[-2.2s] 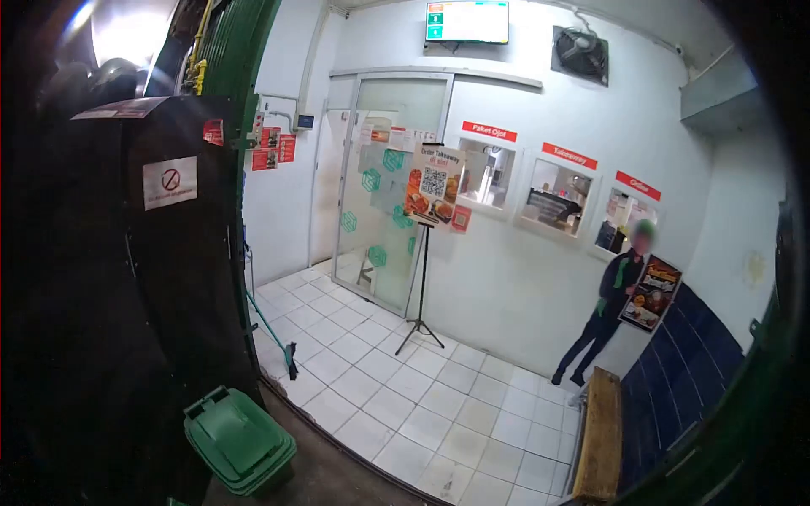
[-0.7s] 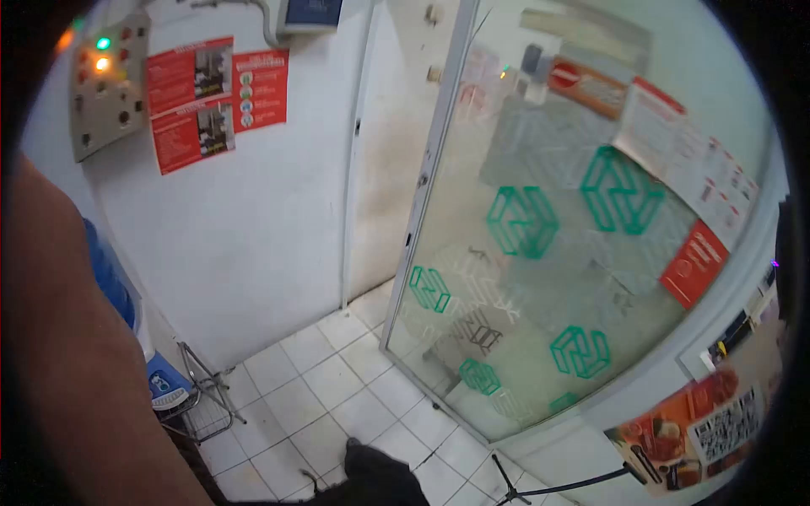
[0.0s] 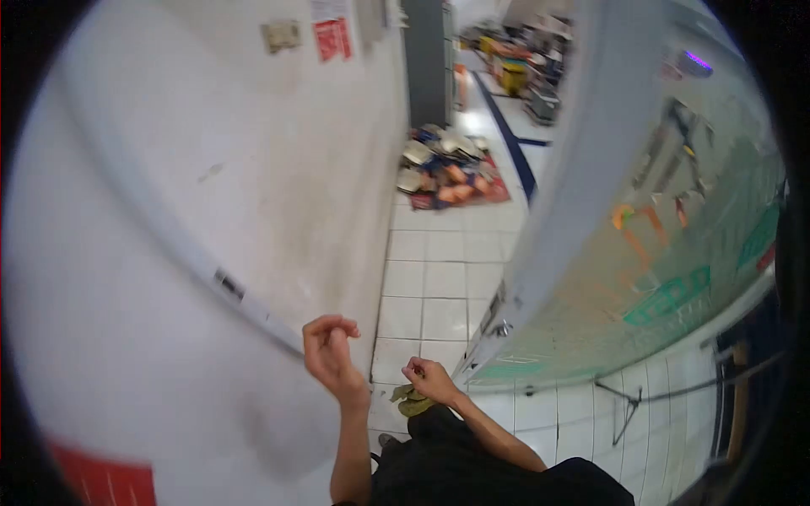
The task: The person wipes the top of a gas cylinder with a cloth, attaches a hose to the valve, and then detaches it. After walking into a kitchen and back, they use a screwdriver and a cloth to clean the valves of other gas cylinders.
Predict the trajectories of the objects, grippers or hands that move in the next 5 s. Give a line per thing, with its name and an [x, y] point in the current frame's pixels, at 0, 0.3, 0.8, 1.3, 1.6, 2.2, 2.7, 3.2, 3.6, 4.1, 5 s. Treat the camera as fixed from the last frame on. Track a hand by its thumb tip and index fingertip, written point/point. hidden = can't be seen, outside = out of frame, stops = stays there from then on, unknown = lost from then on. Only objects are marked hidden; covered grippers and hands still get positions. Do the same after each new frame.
yellow-green cloth: [411, 401] [421, 310] [452, 171] [510, 133] [554, 128] [602, 121] [628, 129] [613, 121] [583, 99] [544, 81] [498, 57]
left hand: [338, 335]/[344, 328] [422, 186]/[429, 188] [451, 170]/[452, 169] [515, 133]/[513, 134] [550, 124]/[551, 125] [597, 116]/[600, 118] [629, 122]/[628, 126] [607, 116]/[607, 120] [578, 93]/[576, 94] [542, 75]/[539, 75] [455, 5]/[452, 4]
right hand: [406, 370]/[411, 372] [430, 283]/[434, 290] [470, 153]/[465, 163] [516, 139]/[515, 145] [546, 122]/[551, 131] [602, 125]/[605, 125] [640, 139]/[637, 140] [625, 124]/[619, 126] [591, 103]/[590, 106] [548, 83]/[548, 85] [495, 55]/[496, 57]

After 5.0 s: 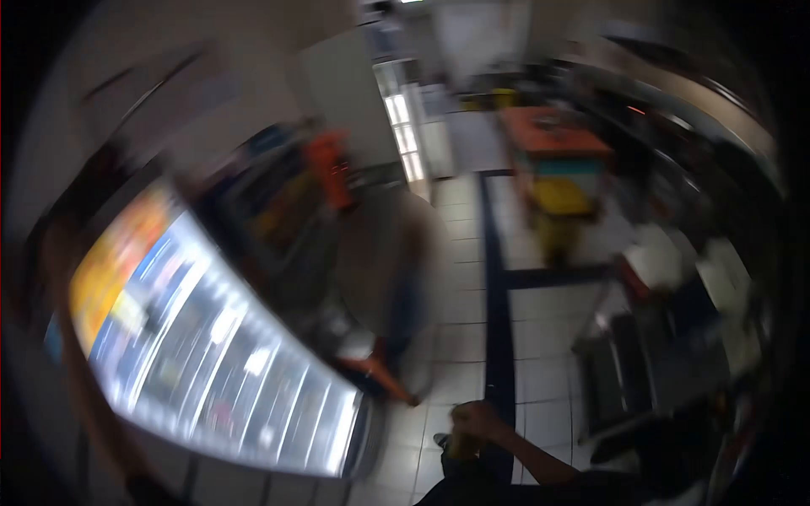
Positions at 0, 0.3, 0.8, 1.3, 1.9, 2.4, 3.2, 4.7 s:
yellow-green cloth: [461, 443] [410, 351] [418, 348] [398, 442] outside hidden hidden hidden
left hand: [79, 213]/[72, 221] [93, 181]/[73, 211] [80, 213]/[73, 239] outside unknown
right hand: [453, 420]/[459, 419] [420, 357]/[431, 361] [410, 340]/[421, 343] [390, 451]/[391, 440] outside unknown

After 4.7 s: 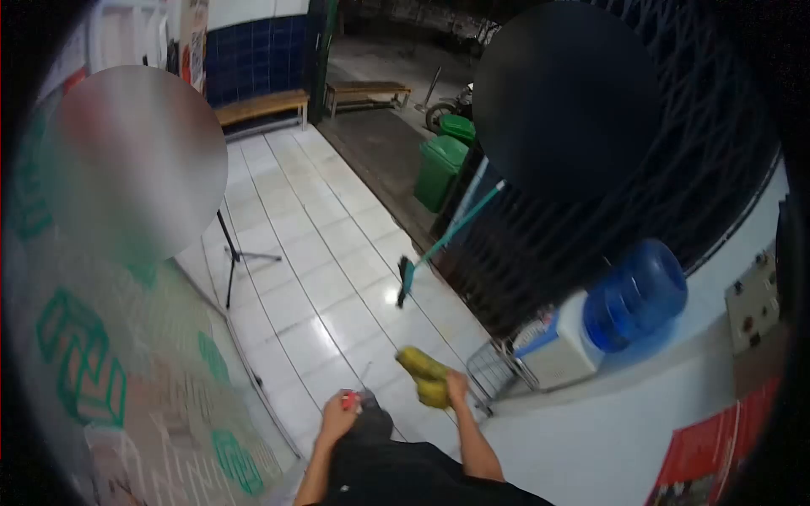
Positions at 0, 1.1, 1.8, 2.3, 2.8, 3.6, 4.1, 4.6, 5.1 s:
yellow-green cloth: [427, 377] [412, 144] [425, 117] [448, 95] [492, 102] [515, 130] [512, 139] [509, 149] [517, 149]
red-handled screwdriver: [353, 395] hidden [379, 92] [407, 87] [460, 101] [528, 129] [545, 122] [592, 133] [604, 157]
left hand: [357, 398]/[354, 395] [331, 174]/[327, 181] [380, 93]/[380, 93] [408, 88]/[406, 89] [460, 101]/[459, 101] [527, 127]/[526, 129] [545, 120]/[543, 121] [592, 132]/[593, 136] [603, 155]/[602, 159]
right hand: [450, 373]/[449, 375] [413, 142]/[415, 148] [428, 113]/[429, 117] [451, 94]/[453, 97] [496, 102]/[495, 104] [515, 128]/[512, 131] [497, 142]/[494, 143] [506, 144]/[503, 146] [520, 151]/[518, 154]

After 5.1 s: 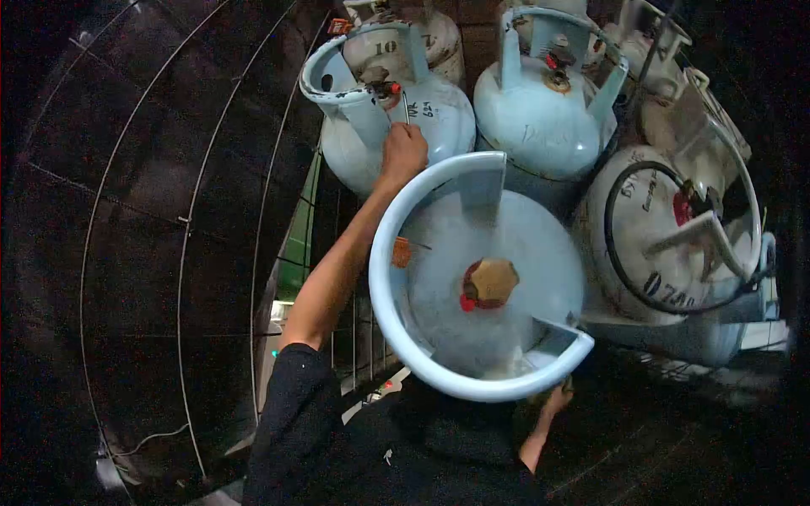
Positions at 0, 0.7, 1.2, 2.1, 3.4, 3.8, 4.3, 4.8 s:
yellow-green cloth: [552, 390] hidden hidden hidden [570, 366] [566, 369] [564, 373] hidden
red-handled screwdriver: [406, 120] [413, 113] [398, 121] [403, 104] [434, 95] [429, 88] [429, 85] [422, 79]
left hand: [415, 122]/[413, 129] [422, 111]/[428, 121] [413, 133]/[402, 130] [418, 126]/[397, 103] [469, 113]/[473, 97] [488, 100]/[481, 86] [488, 91]/[477, 77] [462, 59]/[449, 55]
right hand: [562, 376]/[566, 371] [582, 358]/[584, 351] [558, 376]/[561, 372] [561, 368]/[569, 364] [565, 366]/[572, 361] [568, 365]/[575, 361] stops

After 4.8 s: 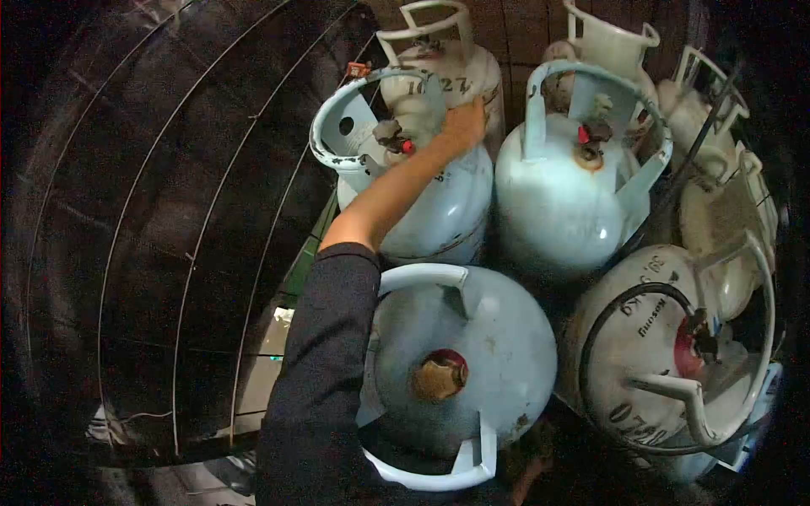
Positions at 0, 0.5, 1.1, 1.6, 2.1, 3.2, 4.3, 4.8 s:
red-handled screwdriver: [445, 132] [432, 172] [435, 166] [438, 164] [441, 149] [420, 176] stops
left hand: [491, 114]/[478, 107] [489, 198]/[482, 184] [493, 202]/[485, 190] [493, 199]/[486, 187] [505, 171]/[491, 162] [455, 211]/[450, 205] [452, 212]/[442, 213] [472, 199]/[458, 202]

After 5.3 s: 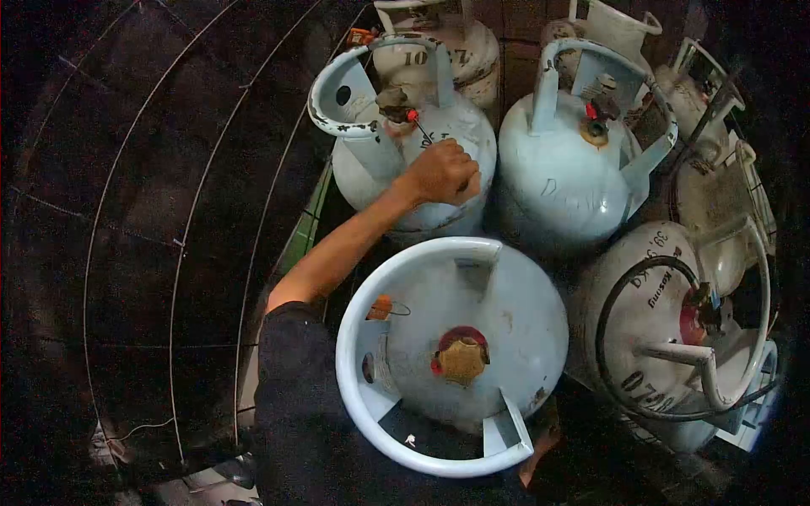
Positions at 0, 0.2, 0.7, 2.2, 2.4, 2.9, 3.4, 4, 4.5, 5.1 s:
yellow-green cloth: hidden hidden [550, 457] [448, 186] [468, 190] [450, 188] [407, 142] [416, 136] [425, 194] [422, 179]
red-handled screwdriver: [430, 144] [428, 146] [430, 146] [425, 163] [438, 141] [418, 157] [412, 147] [421, 146] [413, 119] [416, 104]
left hand: [471, 177]/[460, 178] [462, 183]/[453, 183] [456, 188]/[454, 186] [449, 169]/[427, 146] [452, 170]/[435, 152] [428, 171]/[418, 165] [425, 172]/[408, 164] [429, 154]/[417, 145] [408, 143]/[402, 135] [403, 127]/[406, 114]

